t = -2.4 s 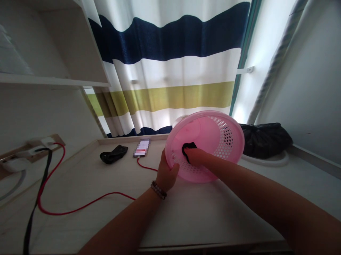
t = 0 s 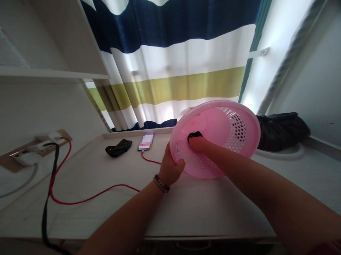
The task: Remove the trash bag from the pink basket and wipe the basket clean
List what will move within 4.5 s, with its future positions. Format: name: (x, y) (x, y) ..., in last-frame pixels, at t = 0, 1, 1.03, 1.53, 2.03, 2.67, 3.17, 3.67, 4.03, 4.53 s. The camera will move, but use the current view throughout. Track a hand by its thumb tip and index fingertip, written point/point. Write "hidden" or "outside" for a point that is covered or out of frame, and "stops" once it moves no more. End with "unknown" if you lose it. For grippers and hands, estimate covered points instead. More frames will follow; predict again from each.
pink plastic basket: (215, 139) (210, 139) (210, 139) (210, 139) (208, 139) (207, 140) (192, 132) (206, 140) (208, 138) (209, 137)
black wiping cloth: (194, 136) (192, 142) (192, 140) (192, 137) (196, 151) (190, 135) (181, 147) (186, 140) (188, 136) (192, 145)
left hand: (182, 160)/(176, 139) (183, 161)/(177, 142) (183, 161)/(177, 142) (183, 161)/(177, 142) (184, 160)/(175, 143) (181, 160)/(175, 140) (170, 153)/(169, 146) (176, 157)/(174, 144) (178, 159)/(175, 144) (181, 159)/(174, 142)
right hand: (191, 144)/(191, 142) (190, 152)/(189, 148) (189, 151)/(189, 147) (189, 145)/(189, 142) (197, 161)/(193, 157) (187, 141)/(188, 140) (181, 151)/(181, 147) unknown

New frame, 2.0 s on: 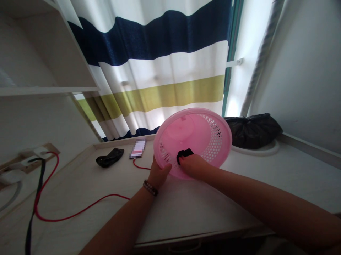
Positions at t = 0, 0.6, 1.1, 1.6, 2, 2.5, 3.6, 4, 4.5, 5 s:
pink plastic basket: (193, 142) (191, 144) (177, 137) (190, 144) (191, 142) stops
black wiping cloth: (184, 154) (179, 140) (171, 152) (175, 145) (178, 140) (181, 149) (183, 150) (182, 141) stops
left hand: (171, 164)/(163, 148) (168, 164)/(162, 146) (158, 159)/(158, 152) (164, 162)/(162, 150) (166, 163)/(162, 149) (169, 163)/(162, 148) stops
right hand: (185, 164)/(182, 161) (177, 145)/(178, 144) (171, 156)/(171, 152) unknown

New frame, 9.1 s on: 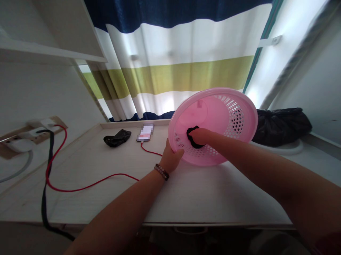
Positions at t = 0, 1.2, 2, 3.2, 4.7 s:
black wiping cloth: hidden (198, 140) (198, 140) (193, 130) (189, 127)

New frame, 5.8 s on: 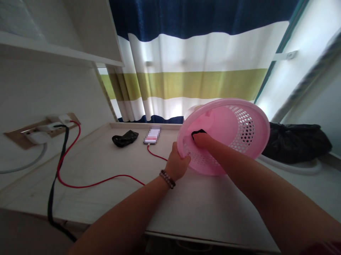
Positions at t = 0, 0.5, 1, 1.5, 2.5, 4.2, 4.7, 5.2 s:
black wiping cloth: (198, 133) (198, 140) (198, 134) (199, 136) (201, 133) (203, 140) stops
left hand: (189, 157)/(184, 143) (194, 159)/(185, 140) (192, 159)/(187, 140) (197, 161)/(189, 141) (191, 158)/(188, 138) stops
right hand: (194, 140)/(196, 139) (198, 150)/(196, 147) (197, 141)/(196, 139) (197, 142)/(197, 142) (197, 141)/(195, 141) (200, 152)/(199, 150) unknown

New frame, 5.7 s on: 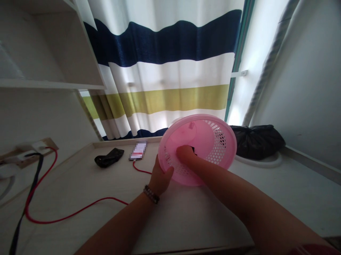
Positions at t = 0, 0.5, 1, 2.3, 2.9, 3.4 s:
black wiping cloth: (192, 150) hidden hidden (184, 145) stops
right hand: (185, 157)/(185, 155) (183, 152)/(183, 152) (182, 146)/(181, 146) (181, 150)/(181, 150) unknown

